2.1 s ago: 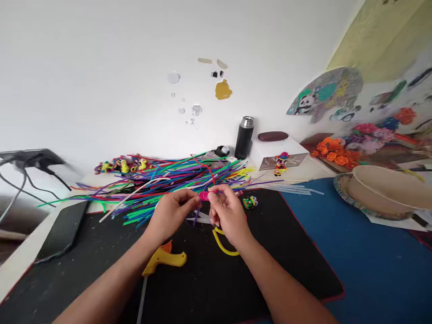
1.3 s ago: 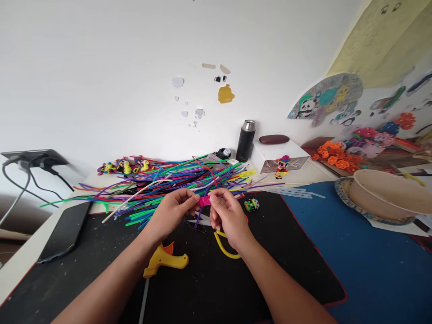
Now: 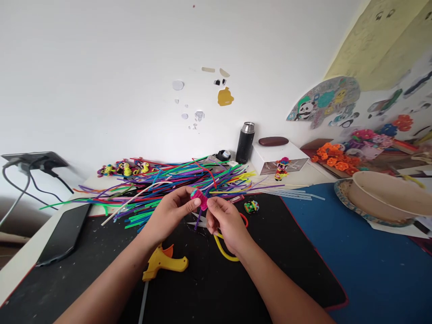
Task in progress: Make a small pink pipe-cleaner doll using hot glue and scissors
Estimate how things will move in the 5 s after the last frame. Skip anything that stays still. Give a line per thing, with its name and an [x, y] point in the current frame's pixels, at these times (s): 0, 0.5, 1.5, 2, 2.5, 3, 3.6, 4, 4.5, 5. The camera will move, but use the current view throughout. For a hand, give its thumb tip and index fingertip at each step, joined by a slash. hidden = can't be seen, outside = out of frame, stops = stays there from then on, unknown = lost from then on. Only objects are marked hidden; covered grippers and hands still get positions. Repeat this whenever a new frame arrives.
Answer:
pink pipe-cleaner doll body: [200, 199] [181, 186] [191, 196] [206, 206] [206, 206] [206, 199] [206, 202] [209, 199] stops
left hand: [205, 199]/[200, 201] [182, 182]/[187, 179] [193, 189]/[191, 193] [206, 204]/[206, 205] [210, 213]/[205, 206] [209, 205]/[204, 202] [206, 210]/[205, 202] [203, 207]/[201, 207] [200, 206]/[202, 208] [199, 205]/[202, 209]
right hand: [207, 198]/[205, 208] [216, 192]/[215, 204] [201, 203]/[200, 204] [210, 196]/[208, 200] [210, 199]/[208, 200] [209, 198]/[205, 202] [210, 198]/[208, 202] [212, 194]/[212, 201] stops

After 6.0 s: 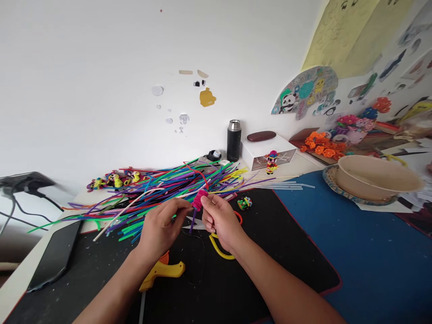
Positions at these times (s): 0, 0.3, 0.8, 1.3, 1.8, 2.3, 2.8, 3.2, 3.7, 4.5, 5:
pink pipe-cleaner doll body: [199, 200] [198, 202] [187, 200] [188, 202] [189, 203] [189, 201] [191, 199] [190, 197] [190, 199] [199, 208] [197, 208]
left hand: [188, 207]/[192, 210] [192, 206]/[194, 201] [186, 197]/[189, 192] [191, 198]/[189, 193] [189, 200]/[189, 195] [191, 199]/[191, 193] [190, 202]/[192, 191] [191, 203]/[190, 188] [194, 203]/[192, 187] [200, 212]/[204, 195] [199, 211]/[202, 191]
right hand: [201, 195]/[205, 204] [200, 196]/[204, 205] [193, 203]/[195, 209] [190, 208]/[192, 208] [190, 210]/[196, 209] [192, 206]/[196, 207] [192, 205]/[197, 205] [191, 206]/[197, 206] [200, 196]/[202, 202] [199, 199]/[202, 205] [201, 198]/[200, 206]

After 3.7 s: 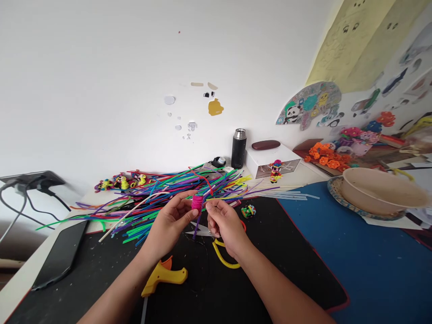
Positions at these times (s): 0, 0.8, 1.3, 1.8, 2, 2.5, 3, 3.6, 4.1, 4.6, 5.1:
pink pipe-cleaner doll body: [196, 204] [204, 213] [203, 213] [200, 214] [200, 213] [199, 214] [199, 214] [199, 212] [198, 215] [187, 203] [193, 207]
left hand: [201, 208]/[199, 193] [206, 218]/[210, 201] [205, 217]/[208, 197] [210, 220]/[214, 208] [209, 219]/[212, 204] [206, 219]/[209, 206] [207, 220]/[212, 209] [206, 215]/[211, 205] [206, 213]/[209, 212] [188, 198]/[191, 197] [193, 201]/[197, 197]
right hand: [206, 202]/[207, 208] [205, 205]/[207, 211] [207, 203]/[205, 212] [202, 208]/[205, 215] [202, 207]/[202, 214] [199, 211]/[201, 216] [200, 210]/[204, 215] [201, 208]/[201, 216] [201, 208]/[200, 216] [198, 210]/[197, 208] [199, 209]/[199, 218]

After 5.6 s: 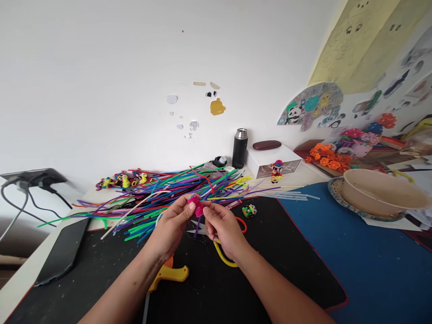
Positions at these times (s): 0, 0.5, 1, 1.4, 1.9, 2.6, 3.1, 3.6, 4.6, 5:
left hand: [198, 203]/[199, 201] [194, 200]/[196, 196] [198, 202]/[199, 200] [200, 205]/[200, 201] [200, 203]/[201, 199] [206, 210]/[203, 198] [201, 204]/[204, 196] [199, 203]/[204, 201] [195, 202]/[203, 198] [194, 199]/[203, 198]
right hand: [203, 206]/[198, 207] [203, 206]/[201, 220] [204, 206]/[206, 221] [205, 206]/[208, 222] [205, 205]/[208, 225] [202, 209]/[209, 225] [200, 210]/[201, 222] [197, 212]/[206, 230] stops

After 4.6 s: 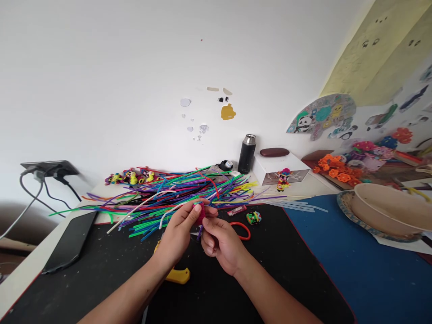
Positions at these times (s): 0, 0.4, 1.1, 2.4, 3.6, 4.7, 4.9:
pink pipe-cleaner doll body: [200, 212] [200, 213] [201, 207] [199, 208] [200, 216] [182, 195] [184, 196]
left hand: [202, 204]/[209, 201] [201, 202]/[210, 201] [207, 207]/[212, 198] [207, 211]/[204, 195] [205, 219]/[208, 203] [191, 199]/[192, 185] [194, 200]/[195, 193]
right hand: [203, 217]/[210, 236] [203, 217]/[209, 236] [207, 214]/[211, 232] [215, 205]/[212, 212] [211, 209]/[214, 216] [209, 212]/[215, 227] [208, 213]/[218, 232]

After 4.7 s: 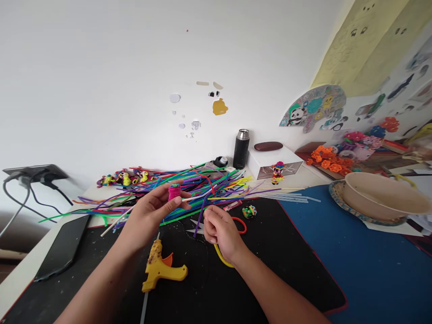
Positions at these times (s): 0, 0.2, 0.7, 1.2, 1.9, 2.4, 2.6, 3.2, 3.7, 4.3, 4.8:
pink pipe-cleaner doll body: [175, 193] [177, 194] [179, 195] [180, 197] [180, 197] [182, 198] [185, 199] [182, 198] [181, 206] stops
left hand: [183, 196]/[185, 183] [186, 197]/[189, 190] [190, 199]/[191, 194] [190, 201]/[190, 195] [191, 203]/[189, 195] [191, 204]/[191, 192] [193, 203]/[194, 191] [191, 201]/[191, 194] [197, 210]/[193, 207] [195, 208]/[186, 214] [192, 209]/[186, 214]
right hand: [203, 209]/[211, 223] [202, 209]/[214, 227] [195, 215]/[193, 227] [196, 215]/[208, 229] [183, 235]/[183, 229] [184, 228]/[195, 233] [182, 231]/[192, 238] [202, 207]/[194, 218] [212, 199]/[196, 210] [209, 201]/[192, 209] [208, 203]/[190, 209]

